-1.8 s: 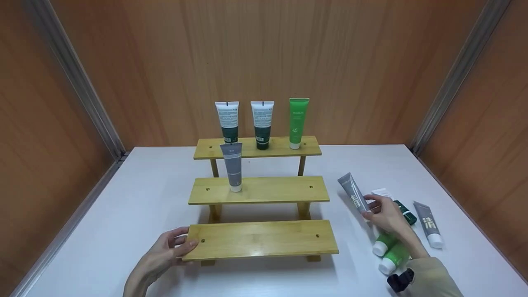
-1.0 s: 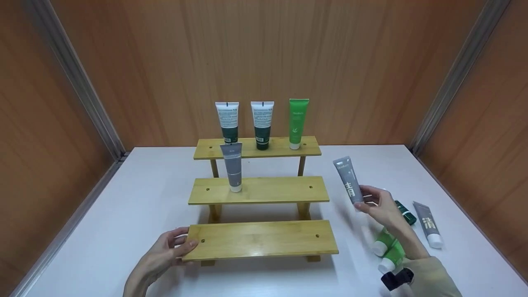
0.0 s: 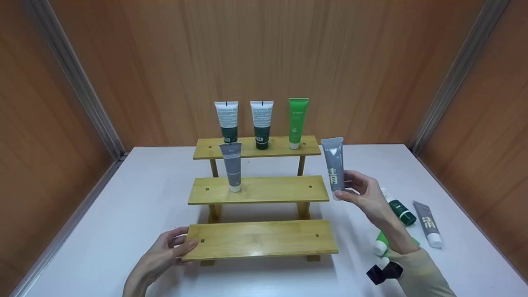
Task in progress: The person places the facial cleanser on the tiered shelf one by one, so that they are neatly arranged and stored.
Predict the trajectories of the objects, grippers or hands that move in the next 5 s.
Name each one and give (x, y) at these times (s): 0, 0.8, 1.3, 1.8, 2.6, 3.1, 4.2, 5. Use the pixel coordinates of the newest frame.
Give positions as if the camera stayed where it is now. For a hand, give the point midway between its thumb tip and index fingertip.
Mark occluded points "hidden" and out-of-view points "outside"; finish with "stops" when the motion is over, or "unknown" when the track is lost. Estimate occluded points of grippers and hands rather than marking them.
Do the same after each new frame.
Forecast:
gray facial cleanser tube: (335, 167) (307, 163) (289, 165) (276, 166) (266, 166) stops
right hand: (332, 181) (302, 178) (283, 179) (270, 180) (261, 180) (265, 179) (373, 233) (369, 233)

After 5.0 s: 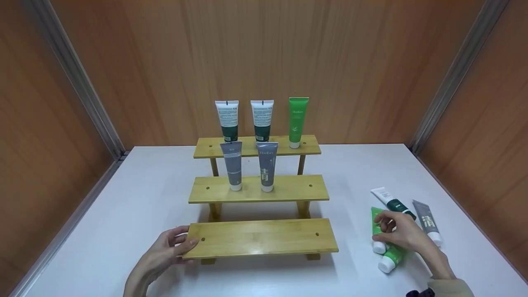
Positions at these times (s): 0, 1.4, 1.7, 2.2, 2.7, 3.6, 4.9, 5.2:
bright green facial cleanser tube: (379, 229) (363, 221) (362, 221) (361, 208) (360, 193) (335, 171) (304, 165) (302, 165)
right hand: (369, 232) (366, 230) (366, 228) (366, 218) (363, 204) (331, 182) (297, 173) (294, 174)

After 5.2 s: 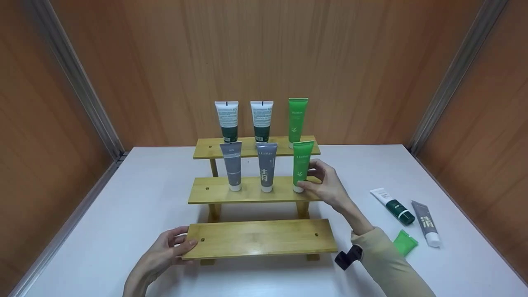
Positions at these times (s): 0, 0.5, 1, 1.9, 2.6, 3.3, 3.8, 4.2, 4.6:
bright green facial cleanser tube: (403, 245) (403, 245) (403, 245) (394, 251) (380, 242) (379, 241) (374, 229) (368, 220) (361, 212)
right hand: (294, 174) (294, 175) (300, 177) (379, 240) (375, 238) (371, 238) (367, 228) (362, 217) (353, 211)

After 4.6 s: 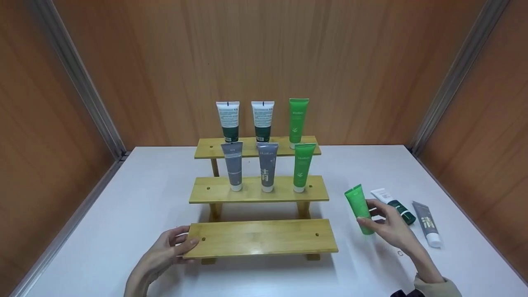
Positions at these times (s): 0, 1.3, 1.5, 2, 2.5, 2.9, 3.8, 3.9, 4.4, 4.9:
bright green facial cleanser tube: (361, 211) (295, 204) (284, 204) (259, 208) (241, 211) (230, 212) (225, 214) stops
right hand: (354, 211) (287, 203) (275, 202) (251, 204) (233, 207) (221, 209) (217, 212) (216, 212) (273, 209) (362, 193)

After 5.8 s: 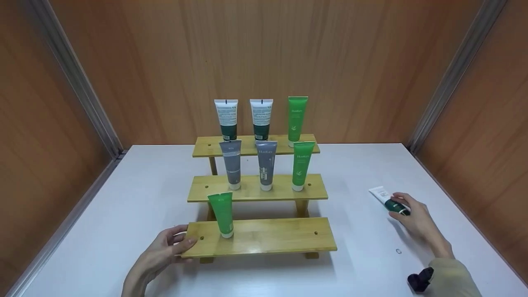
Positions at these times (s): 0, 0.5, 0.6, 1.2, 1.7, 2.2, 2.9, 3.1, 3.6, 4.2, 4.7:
white and dark green cleanser tube: (391, 203) (388, 204) (387, 206) (385, 211) (384, 211) (383, 208) (376, 198) (373, 197) (361, 195) (333, 199) (306, 204)
right hand: (387, 203) (388, 203) (389, 203) (386, 208) (385, 211) (384, 208) (374, 200) (369, 196) (356, 194) (327, 197) (301, 201)

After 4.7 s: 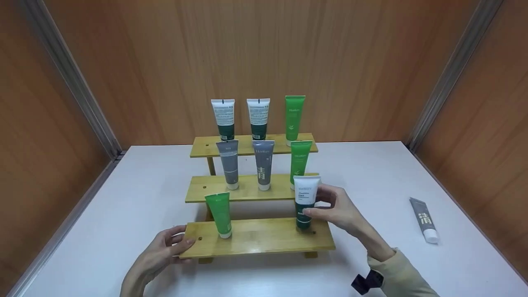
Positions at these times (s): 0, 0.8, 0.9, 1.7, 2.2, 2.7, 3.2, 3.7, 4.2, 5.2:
white and dark green cleanser tube: (304, 203) (271, 212) (269, 212) (265, 214) stops
right hand: (299, 201) (266, 208) (264, 209) (259, 210) (260, 213) (326, 201) (397, 204) (410, 214) (415, 216) (418, 216)

